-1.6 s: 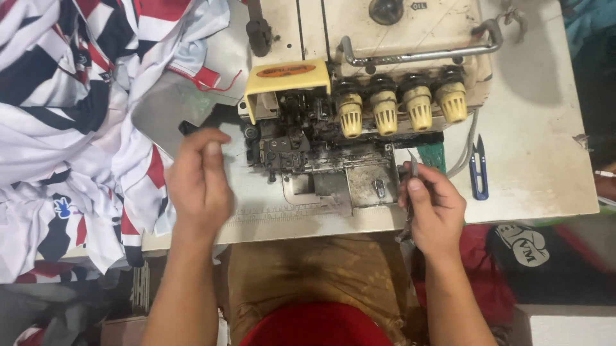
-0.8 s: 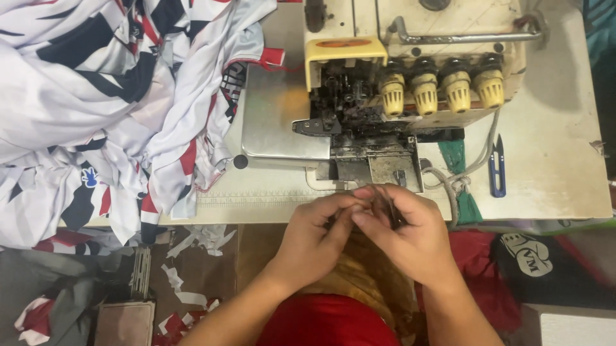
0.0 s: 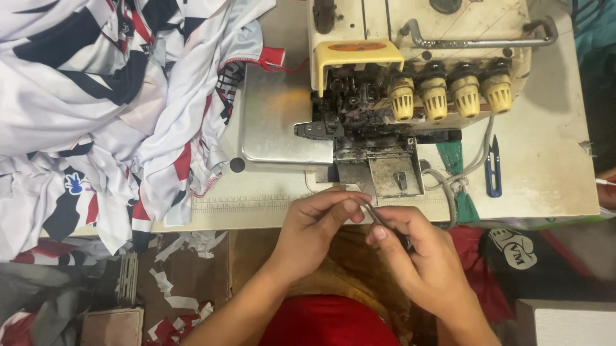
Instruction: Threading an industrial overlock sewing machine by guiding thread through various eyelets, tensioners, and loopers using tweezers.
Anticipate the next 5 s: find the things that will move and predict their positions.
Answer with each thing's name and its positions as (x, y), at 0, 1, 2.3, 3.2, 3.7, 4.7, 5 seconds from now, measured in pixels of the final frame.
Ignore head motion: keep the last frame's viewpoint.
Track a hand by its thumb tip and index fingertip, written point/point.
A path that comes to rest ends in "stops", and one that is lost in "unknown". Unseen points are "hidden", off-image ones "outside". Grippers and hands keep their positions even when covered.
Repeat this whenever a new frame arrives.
metal tweezers: (377, 217) (373, 214) (359, 142) (360, 138) (364, 142) (360, 135) (350, 128)
hinged metal cloth plate: (277, 117) (277, 117) (240, 73) (238, 76) stops
left hand: (355, 202)/(366, 210) (354, 207)/(370, 203) (225, 77)/(210, 38) (224, 86)/(218, 54) (223, 86)/(218, 55) (221, 88)/(218, 57) (222, 88)/(218, 61)
right hand: (379, 234)/(378, 215) (382, 229)/(375, 224) (365, 149)/(355, 147) (366, 144)/(357, 144) (364, 146)/(360, 137) (362, 144)/(362, 132) (356, 138)/(361, 135)

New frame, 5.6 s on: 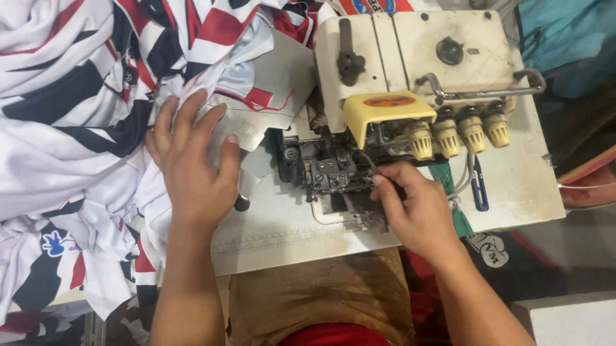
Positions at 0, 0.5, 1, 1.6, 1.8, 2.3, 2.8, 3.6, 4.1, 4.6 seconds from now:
metal tweezers: (371, 165) (397, 186) (406, 200) (380, 164) (402, 180) (397, 170) (396, 168) (477, 192) (423, 188) (414, 177)
hinged metal cloth plate: (245, 117) (234, 118) (251, 126) (220, 120) (214, 120) (241, 105) (262, 141) stops
left hand: (231, 138)/(226, 113) (213, 138)/(210, 115) (319, 173)/(322, 156) (277, 147)/(268, 115) (288, 162)/(287, 136) (270, 135)/(272, 119) (371, 171)/(368, 162) (360, 166)/(346, 166) stops
right hand: (379, 181)/(379, 181) (399, 203)/(397, 200) (405, 210)/(399, 199) (369, 160)/(374, 160) (383, 180)/(384, 173) (374, 168)/(369, 167) (376, 168)/(371, 165) (471, 194)/(459, 182) (430, 196)/(420, 172) (418, 187)/(408, 172)

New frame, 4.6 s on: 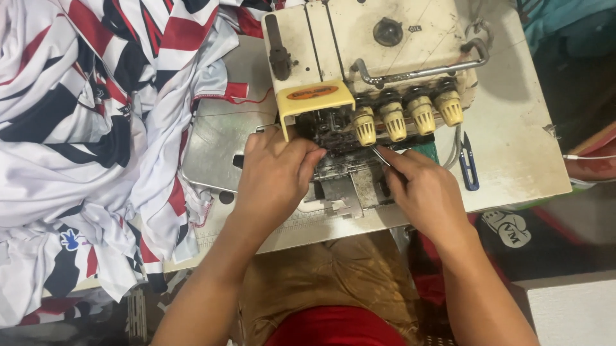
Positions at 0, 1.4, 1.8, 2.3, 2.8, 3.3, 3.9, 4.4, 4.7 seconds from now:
metal tweezers: (387, 161) (432, 178) (506, 127) (472, 114) (484, 137) stops
hinged metal cloth plate: (219, 139) (179, 118) (180, 100) stops
presser foot with swing arm: (309, 153) (309, 153) (309, 153) (309, 153) (309, 153) (309, 153) (309, 153) (305, 139) (304, 136)
left hand: (323, 153)/(312, 155) (225, 134)/(227, 132) (209, 113)/(214, 128) (213, 132)/(203, 131) (213, 182)/(234, 181) (263, 243)/(277, 254) (309, 260)/(324, 250) (299, 148)/(282, 149) (299, 149)/(290, 153)
right hand: (390, 172)/(380, 157) (429, 192)/(430, 168) (504, 140)/(485, 140) (474, 125)/(474, 105) (452, 80)/(445, 70) (259, 51)/(310, 31) (257, 42)/(290, 27) (261, 42)/(297, 32) (256, 44)/(284, 34)

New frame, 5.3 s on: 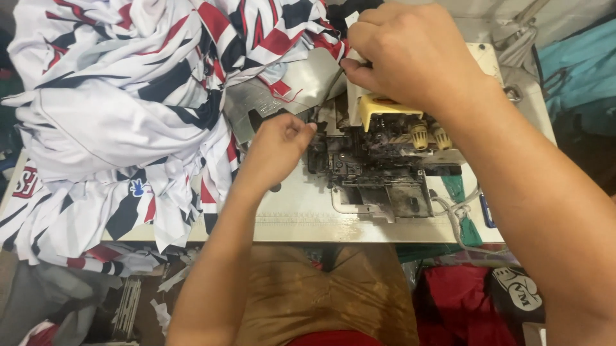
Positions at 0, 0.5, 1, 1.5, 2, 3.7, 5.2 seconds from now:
metal tweezers: (511, 168) (511, 168) (511, 168) (511, 168) (511, 168) (511, 168) (359, 147)
presser foot with swing arm: (306, 120) (311, 122) (288, 122) (288, 122) (290, 97) (271, 79) (271, 79)
left hand: (314, 123)/(310, 138) (313, 149)/(316, 134) (323, 209)/(340, 210) (393, 243)/(402, 241) (297, 102)/(303, 70) unknown
right hand: (352, 62)/(379, 58) (352, 69)/(382, 50) (512, 158)/(475, 169) (392, 184)/(387, 164) (406, 191)/(394, 185) (500, 203)/(512, 185) (376, 178)/(380, 153)

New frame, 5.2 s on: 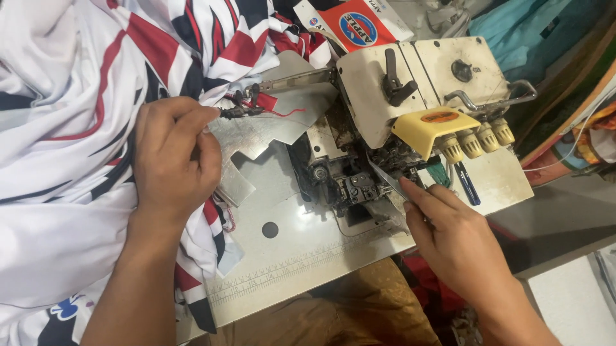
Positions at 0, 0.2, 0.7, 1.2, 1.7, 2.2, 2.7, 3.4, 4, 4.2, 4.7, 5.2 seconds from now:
metal tweezers: (390, 181) (384, 179) (395, 189) (501, 150) (498, 172) (498, 172) (498, 172) (483, 168) (520, 199) (436, 222) (393, 185) (388, 183)
blue thread snips: (466, 183) (466, 183) (466, 183) (466, 183) (494, 185) (323, 170) (519, 173) (494, 152) stops
left hand: (194, 127)/(213, 112) (198, 127)/(214, 110) (335, 169)/(341, 149) (293, 168)/(288, 164) (256, 164)/(262, 160) (259, 166)/(266, 163) (193, 178)/(196, 150) (372, 167)/(367, 157) (367, 170)/(358, 165) (367, 169)/(359, 165) (361, 169)/(359, 163) (361, 169)/(358, 164)
right hand: (410, 209)/(403, 178) (405, 210)/(399, 176) (410, 209)/(398, 185) (505, 166)/(502, 152) (509, 196)/(497, 185) (340, 193)/(335, 169) (507, 183)/(514, 167) (496, 191)/(494, 181) (547, 230)/(527, 211) (465, 249)/(458, 229) (427, 231)/(410, 192) (426, 232)/(406, 193)

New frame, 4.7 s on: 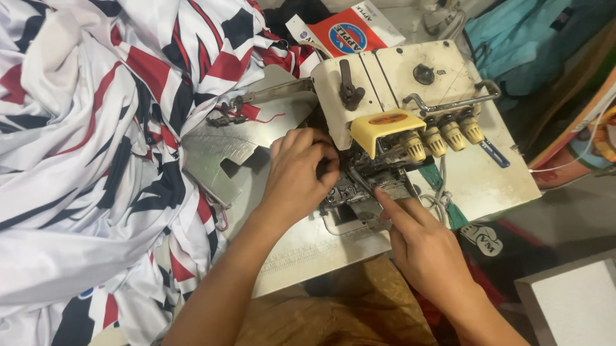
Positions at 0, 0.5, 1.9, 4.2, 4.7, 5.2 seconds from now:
metal tweezers: (366, 184) (359, 181) (405, 265) (482, 173) (486, 173) (472, 172)
right hand: (398, 227)/(379, 189) (392, 227)/(374, 190) (432, 275)/(402, 254) (488, 184)/(483, 169) (494, 184)/(490, 171) (500, 159)/(497, 151)

